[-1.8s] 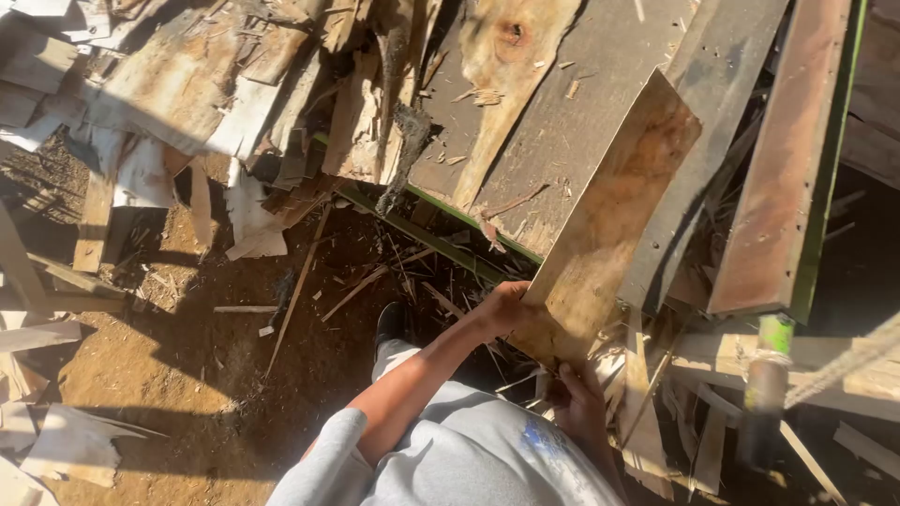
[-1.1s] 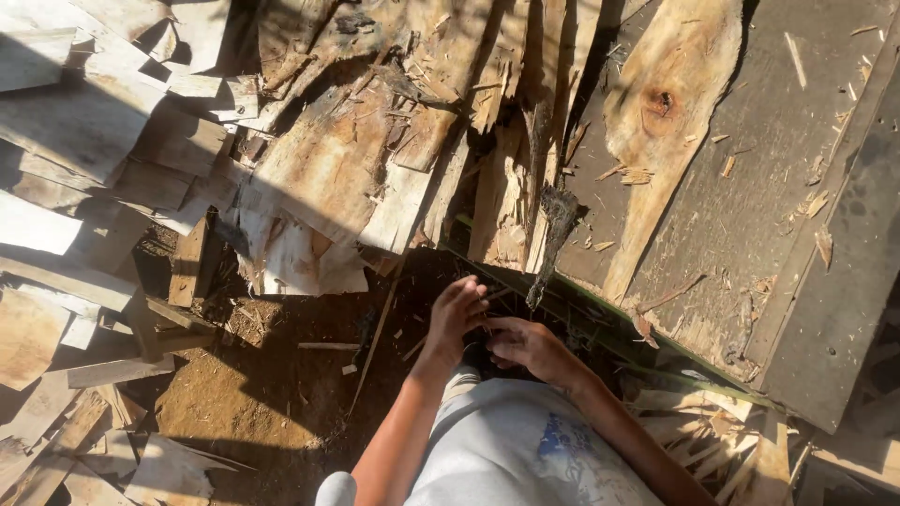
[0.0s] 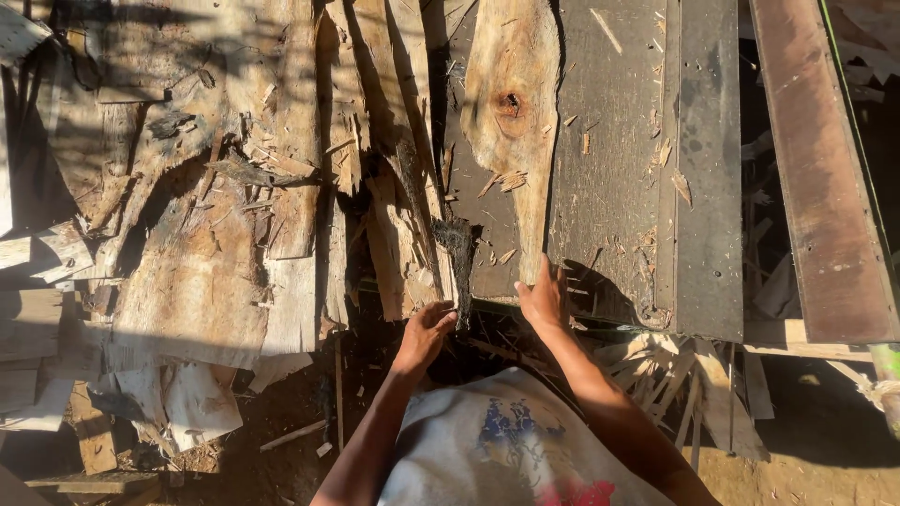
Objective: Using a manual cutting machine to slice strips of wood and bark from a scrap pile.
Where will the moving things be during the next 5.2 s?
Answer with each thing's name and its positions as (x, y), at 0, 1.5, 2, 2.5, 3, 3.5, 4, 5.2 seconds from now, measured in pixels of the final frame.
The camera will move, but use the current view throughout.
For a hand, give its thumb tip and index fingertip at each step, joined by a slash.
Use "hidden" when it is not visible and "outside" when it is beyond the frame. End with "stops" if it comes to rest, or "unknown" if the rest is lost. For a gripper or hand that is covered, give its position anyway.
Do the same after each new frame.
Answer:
long veneer strip with a knot: (512, 91) (549, 113) (593, 118) (633, 126) (539, 40) (533, 157) (535, 143) (538, 96)
dark bark scrap: (457, 260) (773, 168) hidden hidden hidden hidden hidden hidden
cutter blade lever with green handle: (830, 169) (830, 169) (830, 169) (830, 169) (812, 152) outside (811, 183) (789, 160)
left hand: (456, 315)/(452, 303) (699, 165)/(682, 164) (510, 169)/(468, 150) (522, 139)/(525, 155) (492, 103)/(484, 88) (527, 198)/(530, 195) (564, 178)/(557, 180) (550, 203)/(528, 188)
right hand: (515, 285)/(543, 254) (556, 351)/(548, 335) (602, 359)/(592, 326) (643, 387)/(639, 356) (690, 316)/(704, 298) (748, 350)/(733, 331) (709, 348)/(713, 347) (714, 350)/(708, 343)

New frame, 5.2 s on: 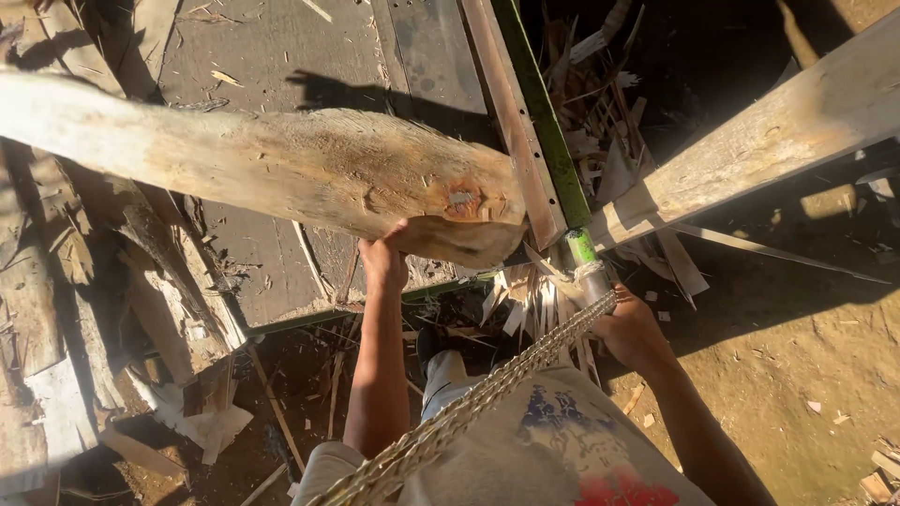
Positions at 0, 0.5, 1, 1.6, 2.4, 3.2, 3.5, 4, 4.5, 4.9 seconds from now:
long veneer strip with a knot: (260, 162) (446, 167) (445, 165) (307, 173) (310, 193) (253, 164) (260, 135) (260, 129) (312, 77) (398, 66)
cutter blade lever with green handle: (532, 126) (535, 120) (534, 121) (522, 124) (510, 126) (532, 130) (409, 3) stops
left hand: (398, 224)/(377, 214) (426, 258)/(432, 248) (435, 256)/(417, 245) (277, 245)/(284, 219) (283, 253)/(289, 248) (228, 231)/(229, 248) (89, 211)/(116, 226) (96, 157)/(109, 156) (199, 49)/(204, 45) (412, 157)/(422, 156)
right hand: (593, 321)/(591, 312) (597, 318)/(597, 321) (600, 325)/(601, 293) (577, 313)/(587, 301) (583, 325)/(594, 329) (606, 320)/(594, 315) (651, 205)/(705, 147) (543, 166)/(581, 63) (497, 180)/(501, 169) (461, 178)/(468, 174)

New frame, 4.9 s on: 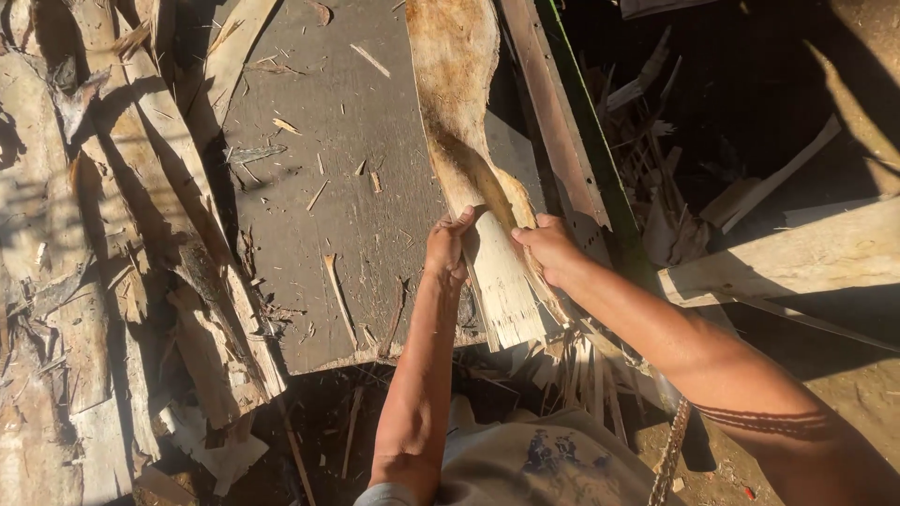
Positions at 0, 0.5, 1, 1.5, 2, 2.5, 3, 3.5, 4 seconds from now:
long veneer strip with a knot: (457, 119) (463, 131) (383, 153) (341, 245) (369, 247) (399, 244) (362, 239) (495, 251) (498, 219)
cutter blade lever with green handle: (574, 126) (574, 126) (574, 126) (624, 205) (628, 222) (644, 229) (592, 224) (622, 230) (632, 239)
left hand: (466, 207)/(474, 205) (460, 212)/(457, 211) (395, 178)/(392, 171) (391, 243)/(399, 229) (367, 265)/(367, 264) (414, 267)/(415, 261) (414, 264)/(410, 262) (494, 342)/(476, 324) (496, 334)/(475, 300)
right hand: (513, 229)/(517, 222) (512, 235)/(533, 230) (543, 242)/(541, 217) (726, 398)/(700, 347) (655, 400)/(657, 366) (677, 390)/(669, 340) (609, 388)/(615, 368) (632, 386)/(639, 368) (639, 387)/(649, 360)

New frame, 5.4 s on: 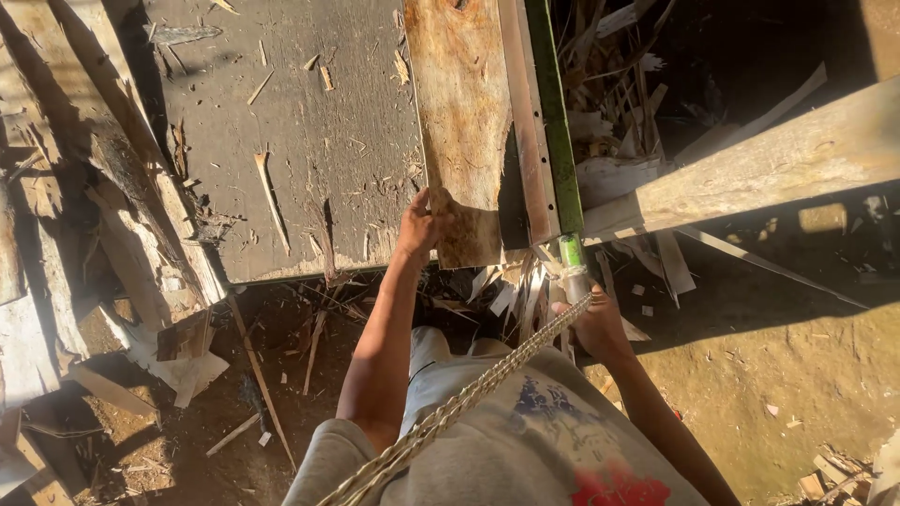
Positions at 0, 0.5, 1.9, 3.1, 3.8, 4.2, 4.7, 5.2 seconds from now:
long veneer strip with a knot: (460, 105) (425, 171) (319, 136) (321, 139) (305, 148) (359, 158) (417, 170) (439, 115)
cutter blade lever with green handle: (539, 119) (552, 118) (550, 117) (549, 109) (565, 115) stops
left hand: (446, 217)/(435, 185) (349, 290)/(350, 251) (320, 177)/(285, 182) (314, 190)/(286, 190) (273, 195)/(244, 187) (299, 172)/(273, 157) (433, 240)/(402, 235) (456, 202)/(435, 181)
right hand: (557, 304)/(564, 295) (571, 299)/(589, 283) (579, 298)/(596, 279) (588, 295)/(606, 283) (632, 294)/(594, 281) (502, 295)/(506, 300) (492, 296)/(486, 296) (511, 284)/(508, 281)

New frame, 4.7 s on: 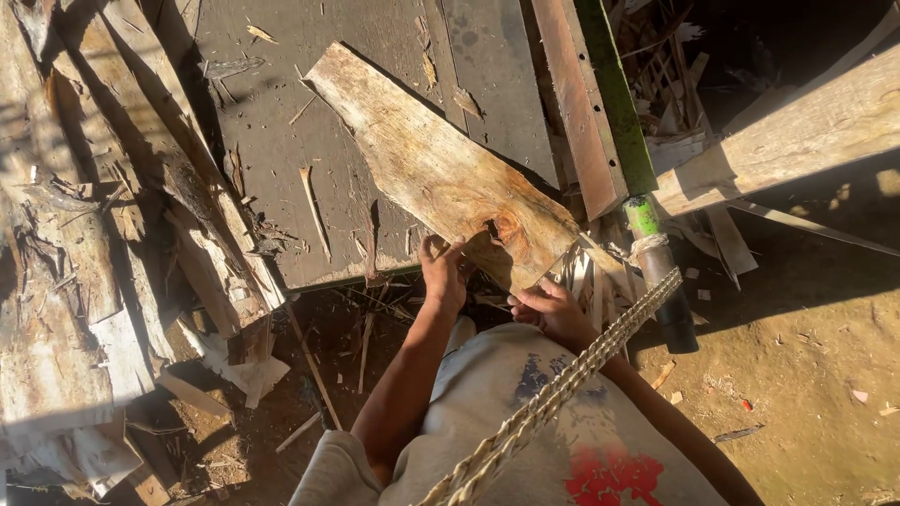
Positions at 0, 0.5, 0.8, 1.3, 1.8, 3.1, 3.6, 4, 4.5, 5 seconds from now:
long veneer strip with a knot: (439, 171) (456, 115) (473, 89) (480, 75) (472, 75) (417, 155) (342, 218) hidden hidden hidden
cutter blade lever with green handle: (593, 105) (593, 105) (583, 85) (554, 94) (544, 101) (553, 121) (506, 54) (520, 26) (540, 47) (507, 36)
left hand: (459, 240)/(428, 236) (479, 199)/(457, 181) (468, 172)/(441, 141) (459, 160)/(443, 122) (449, 150)/(431, 114) (420, 250)/(403, 236) (379, 291)/(358, 273) outside (444, 374)/(434, 366) (407, 334)/(400, 322)
right hand: (523, 291)/(517, 291) (542, 278)/(538, 275) (662, 273)/(638, 246) (605, 292)/(614, 260) (592, 294)/(606, 268) (610, 322)/(612, 307) (591, 289)/(595, 278) (612, 268)/(608, 262) (615, 269)/(616, 260) (615, 239)/(621, 214)

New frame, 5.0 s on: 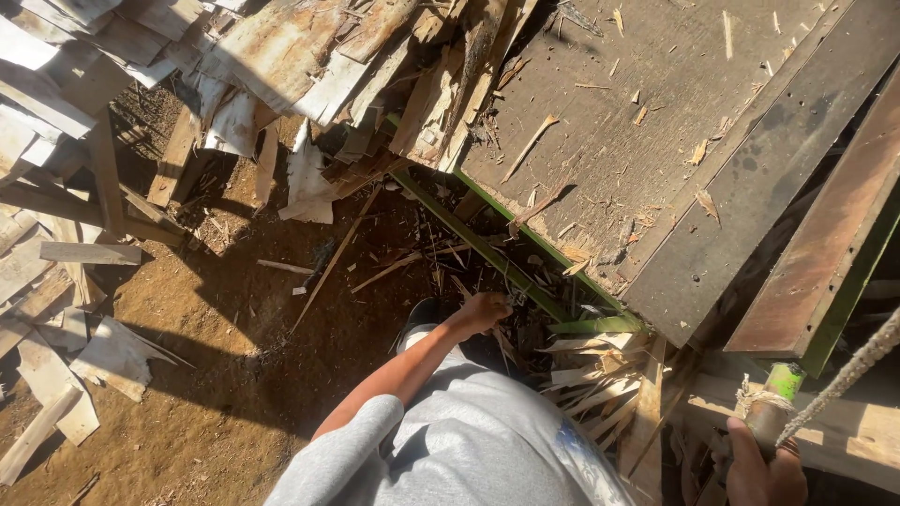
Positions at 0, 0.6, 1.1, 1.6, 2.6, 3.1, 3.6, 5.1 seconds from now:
cutter blade lever with green handle: (832, 239) hidden hidden hidden hidden hidden hidden outside
left hand: (511, 309)/(508, 300) (333, 149)/(340, 157) (329, 160)/(333, 179) (333, 88)/(313, 70) (362, 48)/(361, 27) (363, 46)/(363, 24) (348, 26)/(357, 11) outside/(528, 17)
right hand: (738, 424)/(756, 418) (485, 316)/(518, 299) (436, 224)/(445, 210) (422, 132)/(457, 130) (432, 107)/(461, 113) (434, 95)/(470, 97) (428, 28)/(443, 23) (477, 72)/(497, 63)

